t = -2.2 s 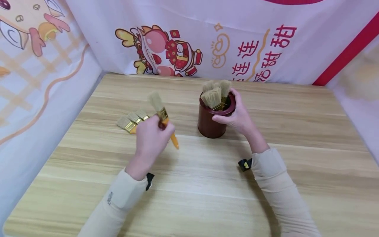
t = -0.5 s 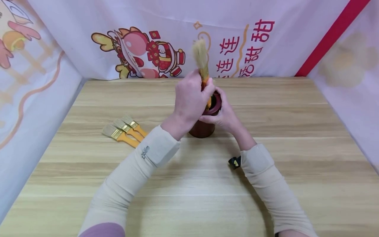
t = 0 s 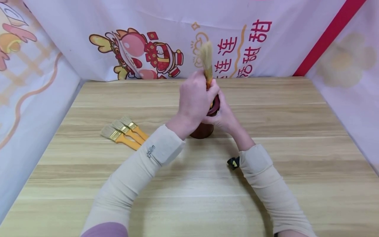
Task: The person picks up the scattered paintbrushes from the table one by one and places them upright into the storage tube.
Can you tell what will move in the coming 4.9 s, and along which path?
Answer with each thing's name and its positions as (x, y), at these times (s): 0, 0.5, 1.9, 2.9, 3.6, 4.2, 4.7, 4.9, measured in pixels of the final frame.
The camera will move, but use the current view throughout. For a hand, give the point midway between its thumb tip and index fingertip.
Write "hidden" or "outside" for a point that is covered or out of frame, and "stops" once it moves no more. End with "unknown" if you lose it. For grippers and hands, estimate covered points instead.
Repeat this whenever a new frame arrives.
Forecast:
wide orange-handled paintbrush: (119, 138) (119, 138) (119, 138) (117, 146) (122, 107) (162, 69) (204, 69) (206, 76)
left hand: (210, 81) (211, 84) (118, 140) (119, 145) (126, 117) (171, 76) (207, 77) (208, 82)

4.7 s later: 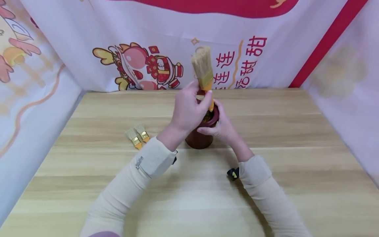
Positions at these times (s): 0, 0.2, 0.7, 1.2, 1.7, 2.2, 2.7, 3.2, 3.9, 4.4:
orange-handled paintbrush: (138, 144) (138, 144) (138, 144) (138, 144) (138, 144) (137, 150) (148, 119) (158, 100) (177, 97) (197, 98)
left hand: (208, 88) (209, 93) (203, 82) (143, 118) (140, 147) (137, 148) (150, 119) (163, 100) (180, 98) (196, 98)

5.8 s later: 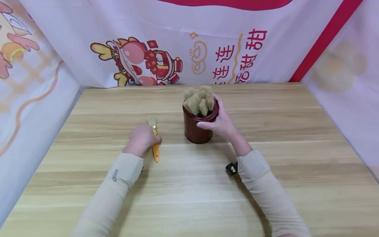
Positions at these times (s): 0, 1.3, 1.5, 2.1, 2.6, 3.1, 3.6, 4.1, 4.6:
narrow orange-handled paintbrush: (155, 135) (163, 113) (165, 110) (187, 100) (194, 100) (198, 100) (199, 99) hidden hidden
left hand: (154, 141) (162, 121) (166, 117) (187, 103) (195, 104) (198, 105) (199, 103) (191, 92) (186, 100)

